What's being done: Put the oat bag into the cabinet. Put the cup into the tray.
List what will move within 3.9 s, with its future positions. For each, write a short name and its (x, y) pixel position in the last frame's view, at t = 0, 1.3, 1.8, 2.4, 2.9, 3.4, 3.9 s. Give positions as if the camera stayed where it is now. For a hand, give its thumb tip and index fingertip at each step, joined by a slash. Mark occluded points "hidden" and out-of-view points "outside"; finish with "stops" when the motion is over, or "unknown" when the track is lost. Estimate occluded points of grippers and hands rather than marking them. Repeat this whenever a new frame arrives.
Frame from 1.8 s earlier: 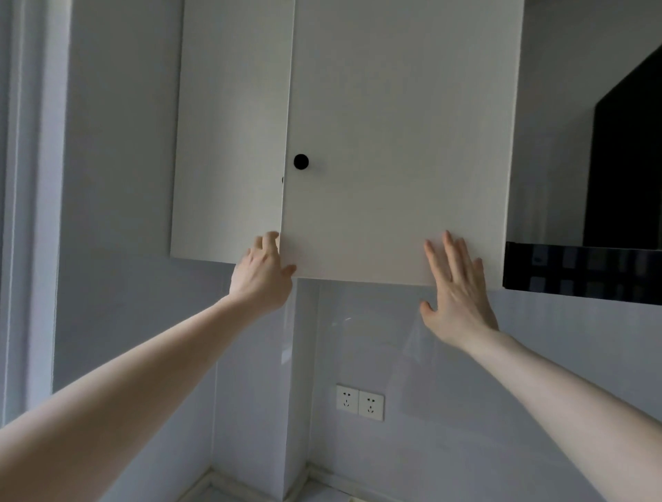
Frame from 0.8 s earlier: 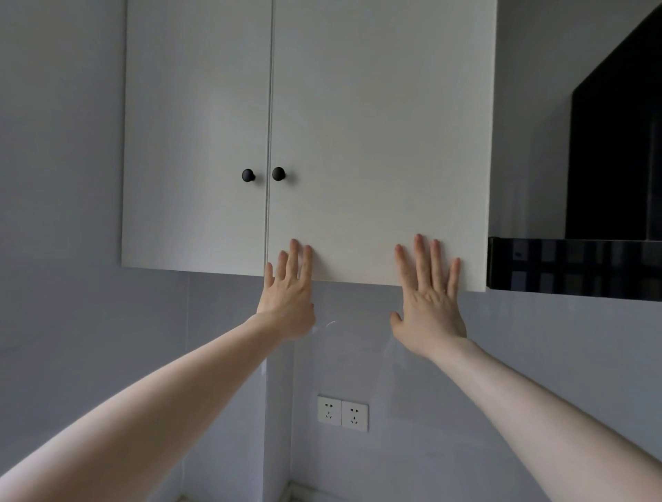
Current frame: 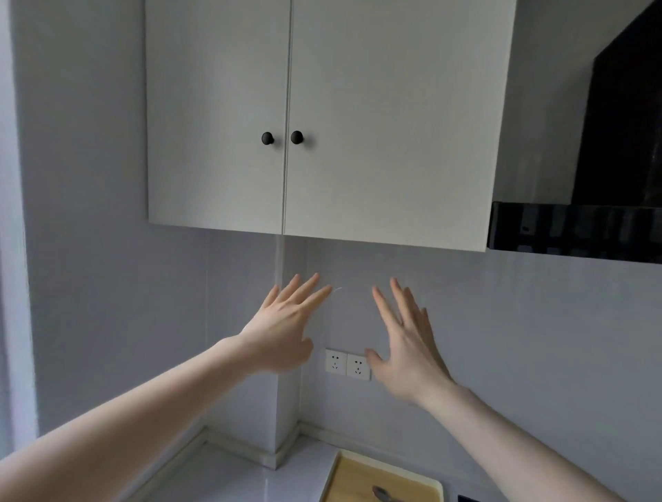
left hand: (306, 337)/(330, 280) outside unknown
right hand: (364, 346)/(377, 284) outside unknown

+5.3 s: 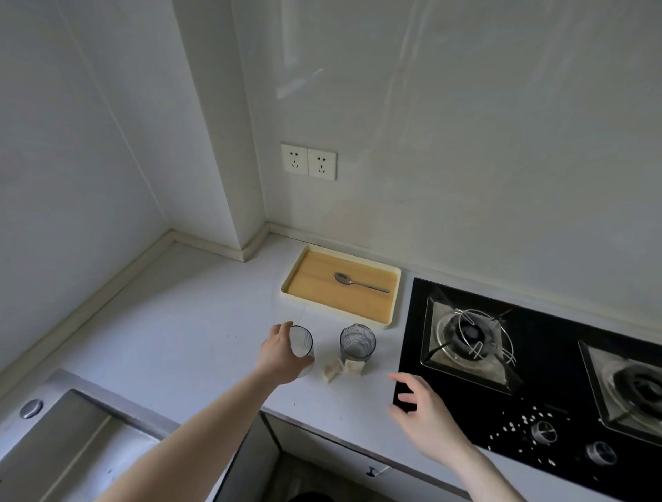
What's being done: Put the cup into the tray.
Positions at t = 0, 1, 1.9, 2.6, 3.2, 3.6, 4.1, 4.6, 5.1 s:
gray ribbed glass mug: (300, 348) (319, 339) stops
green glass mug: hidden hidden outside outside outside outside outside (595, 484) (485, 415)
left hand: (316, 356)/(289, 321) (378, 411)/(379, 378) outside outside outside outside outside outside outside
right hand: (390, 403)/(388, 374) (455, 438)/(451, 405) outside outside outside outside outside outside (510, 442)/(500, 460)

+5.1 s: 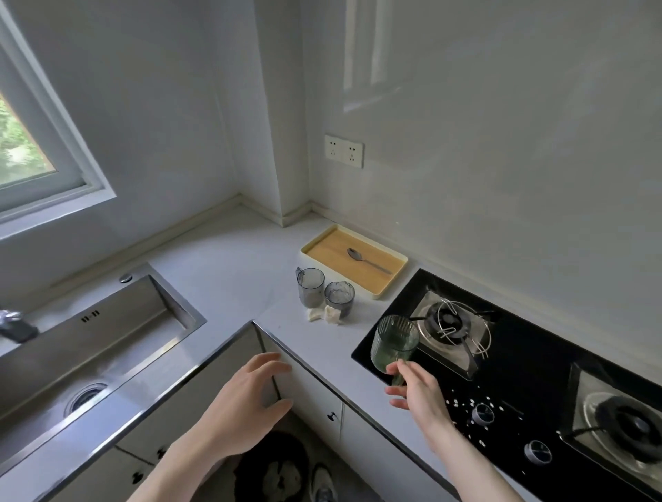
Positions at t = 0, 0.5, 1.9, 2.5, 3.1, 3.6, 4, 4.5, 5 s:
gray ribbed glass mug: (310, 287) (310, 287) (310, 287) (310, 287) (309, 284) (300, 277) (282, 254) (290, 240) (306, 230)
gray textured glass cup: (339, 298) (339, 298) (339, 298) (339, 298) (341, 285) (334, 251) (340, 246) stops
green glass mug: (394, 345) (371, 298) (371, 263) (369, 257) stops
left hand: (291, 397)/(294, 365) (294, 309)/(296, 290) (294, 302)/(297, 281) (293, 296)/(295, 279) (295, 296)/(303, 281) (297, 278)/(293, 277) (280, 261)/(278, 259) (288, 248)/(284, 248) (307, 235)/(304, 236)
right hand: (401, 363)/(389, 374) (373, 311)/(364, 315) (369, 274)/(370, 282) (339, 302)/(341, 288) (339, 296)/(344, 295) (330, 259)/(333, 260) (334, 251)/(335, 255) (331, 256)/(338, 256) (333, 274)/(336, 267)

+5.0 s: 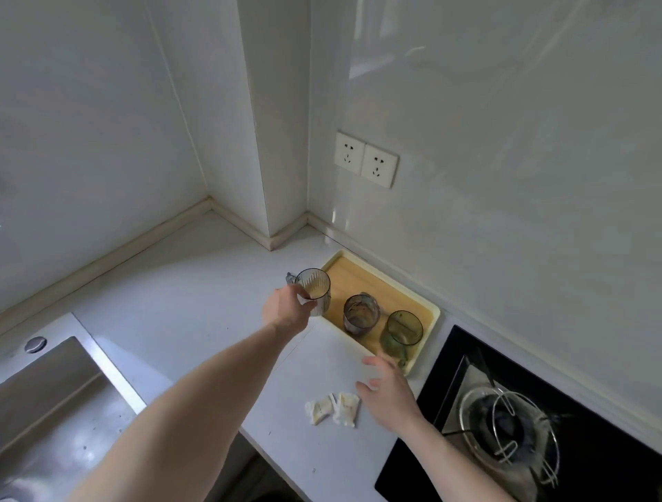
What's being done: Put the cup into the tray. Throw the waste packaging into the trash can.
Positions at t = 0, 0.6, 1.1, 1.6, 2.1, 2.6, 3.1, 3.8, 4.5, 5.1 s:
gray ribbed glass mug: (313, 291) (329, 293) stops
left hand: (315, 298)/(309, 297) (328, 299)/(325, 295) (322, 323)/(319, 298) outside/(140, 493) outside outside outside outside outside outside
right hand: (357, 378)/(360, 360) (379, 416)/(380, 396) (362, 410)/(366, 390) (244, 443)/(238, 420) outside outside outside outside outside outside

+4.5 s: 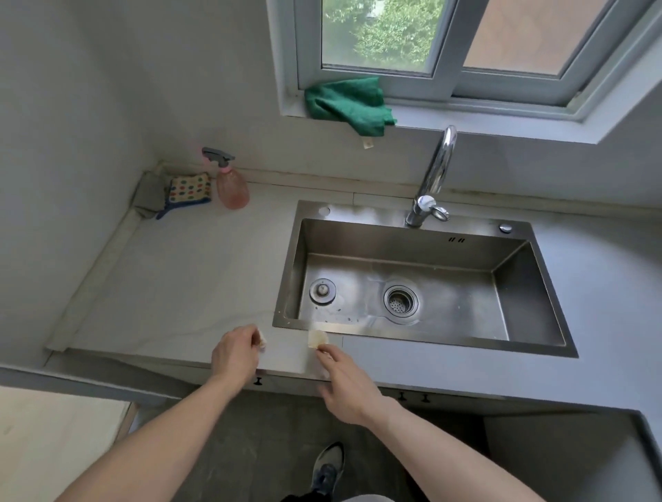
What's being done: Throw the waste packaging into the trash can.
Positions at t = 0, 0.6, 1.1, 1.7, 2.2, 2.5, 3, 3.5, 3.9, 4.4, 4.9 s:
small white tea bag packet: (260, 338) (277, 344) (372, 371) outside hidden hidden hidden hidden hidden hidden hidden
small white tea bag packet: (318, 338) (490, 438) (500, 481) hidden hidden hidden hidden hidden hidden hidden hidden
left hand: (251, 345)/(259, 345) (290, 363)/(283, 356) (394, 387)/(393, 391) outside outside outside outside outside outside outside outside
right hand: (323, 383)/(319, 347) (484, 482)/(493, 449) outside/(507, 488) outside outside outside outside outside outside outside outside

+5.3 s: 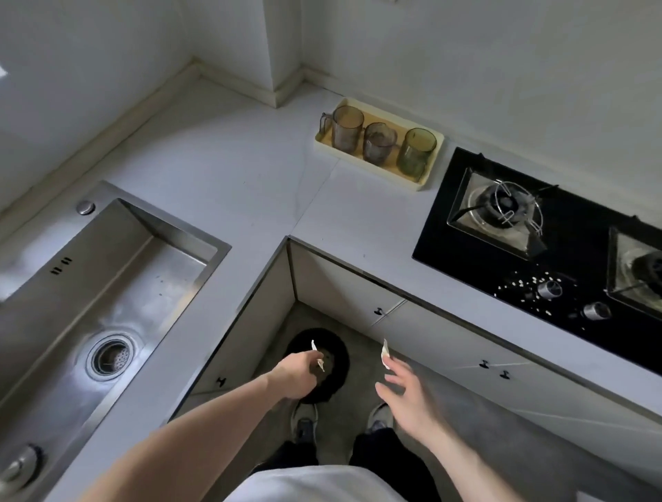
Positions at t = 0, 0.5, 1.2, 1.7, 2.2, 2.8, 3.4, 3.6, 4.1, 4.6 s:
small white tea bag packet: (386, 354) (363, 362) hidden hidden hidden hidden hidden hidden hidden hidden
left hand: (304, 376)/(318, 357) (275, 392)/(289, 371) (329, 362)/(349, 339) (537, 392)/(571, 378) outside outside outside outside outside outside
right hand: (379, 385)/(381, 359) (357, 391)/(362, 366) (419, 396)/(423, 368) (634, 452)/(646, 420) outside outside outside outside outside outside

